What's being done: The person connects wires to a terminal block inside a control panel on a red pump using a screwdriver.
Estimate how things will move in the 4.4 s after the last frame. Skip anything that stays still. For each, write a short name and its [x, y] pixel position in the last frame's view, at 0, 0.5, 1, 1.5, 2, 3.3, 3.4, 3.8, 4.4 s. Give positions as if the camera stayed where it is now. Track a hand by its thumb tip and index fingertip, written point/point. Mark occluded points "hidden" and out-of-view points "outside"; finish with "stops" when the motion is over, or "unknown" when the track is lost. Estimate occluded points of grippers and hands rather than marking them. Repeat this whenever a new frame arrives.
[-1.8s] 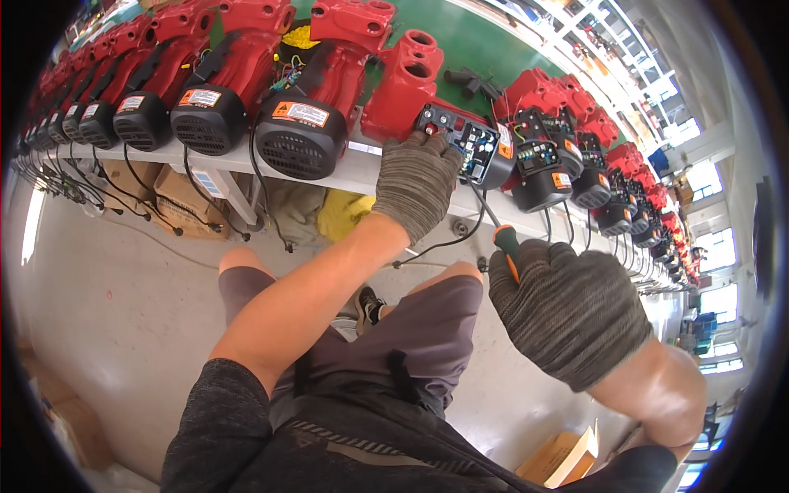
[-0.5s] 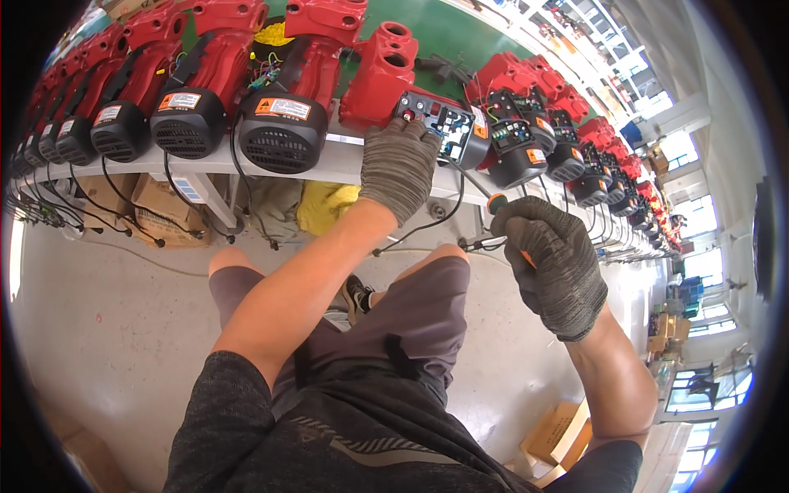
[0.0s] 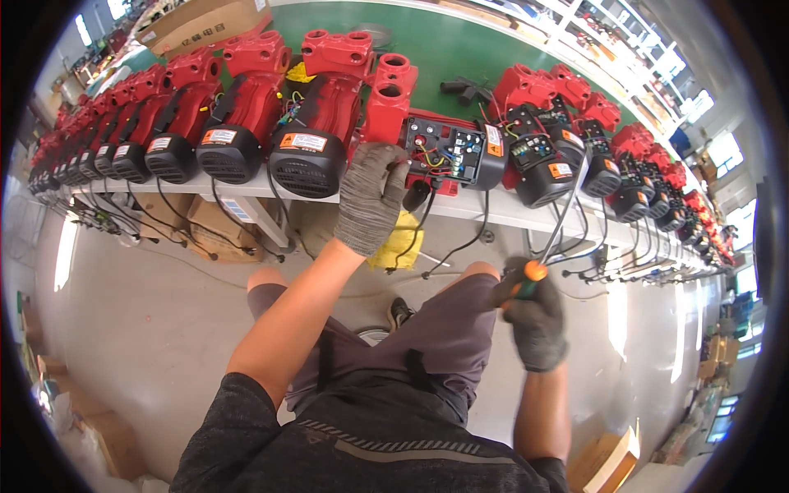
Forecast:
orange and green screwdriver: [542, 259] [418, 204] [437, 153] [498, 147] [479, 158] [434, 162] [428, 155] [431, 152] [450, 177]
black cylindrical capacitor: [415, 196] [415, 196] [415, 196] [415, 196] [415, 196] [438, 214] [424, 215] [417, 196] [410, 196]
bundle of red and yellow wires: [432, 160] [425, 161] [418, 161] [428, 162] [426, 162] hidden hidden [441, 174] [433, 169]
left hand: [404, 165]/[403, 156] [405, 162]/[411, 140] [413, 165]/[416, 154] [415, 169]/[419, 157] [417, 172]/[420, 159] [435, 160]/[435, 157] [434, 159]/[436, 158] [425, 166]/[431, 163] [423, 169]/[427, 165]
right hand: [514, 298]/[527, 253] [418, 214]/[423, 183] [421, 171]/[431, 153] [450, 162]/[450, 167] [445, 169]/[445, 178] [459, 174]/[457, 165] [448, 167]/[441, 154] [447, 158]/[439, 145] [431, 162]/[431, 174]

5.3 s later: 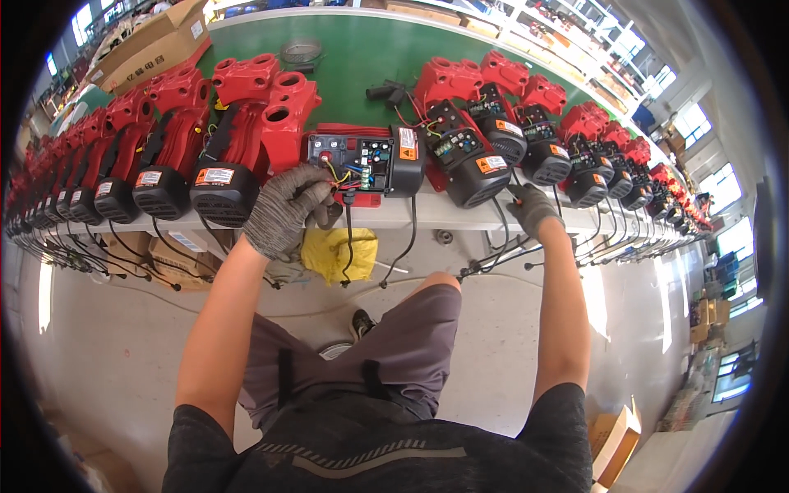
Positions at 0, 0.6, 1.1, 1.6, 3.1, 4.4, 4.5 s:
orange and green screwdriver: [518, 187] [511, 206] stops
left hand: [325, 187]/[330, 183] [326, 188]/[330, 183] [334, 186]/[340, 180] [338, 186]/[344, 182] [335, 186]/[343, 182] [367, 199]/[371, 187] [385, 212]/[390, 195]
right hand: [512, 207]/[510, 189] [516, 189]/[522, 172] [370, 186]/[349, 170] [349, 185]/[355, 193] [350, 176]/[352, 183] [307, 45]/[310, 44] [288, 50]/[287, 48]

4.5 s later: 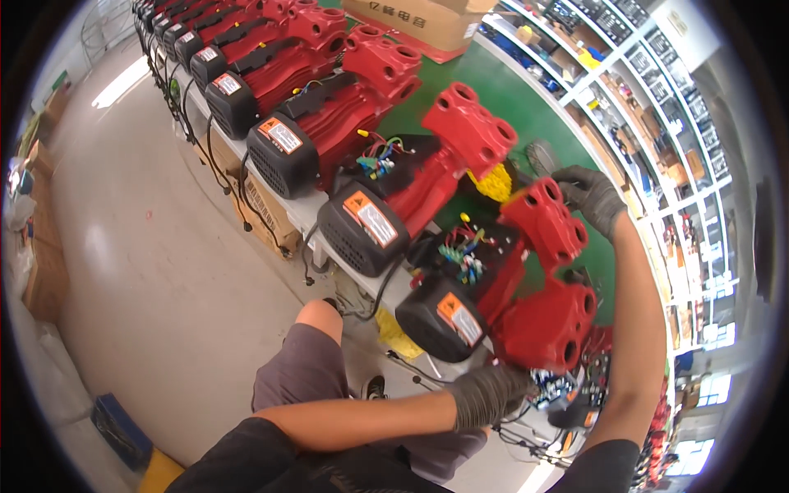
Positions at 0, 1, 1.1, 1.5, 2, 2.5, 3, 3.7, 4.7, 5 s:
yellow wire nut: hidden hidden hidden [580, 388] [534, 375] [529, 376] [524, 376] hidden hidden [513, 371]
left hand: [518, 400]/[530, 390] [527, 377]/[530, 377] [519, 380]/[528, 383] [516, 374]/[521, 367] [513, 373]/[518, 368] stops
right hand: [563, 187]/[558, 177] [542, 165]/[544, 162] [574, 166]/[573, 176] [583, 392]/[581, 380] [535, 381]/[537, 371] [527, 377]/[525, 372] [521, 380]/[524, 371] [522, 376]/[525, 369] [518, 380]/[523, 372] [511, 375]/[503, 378]

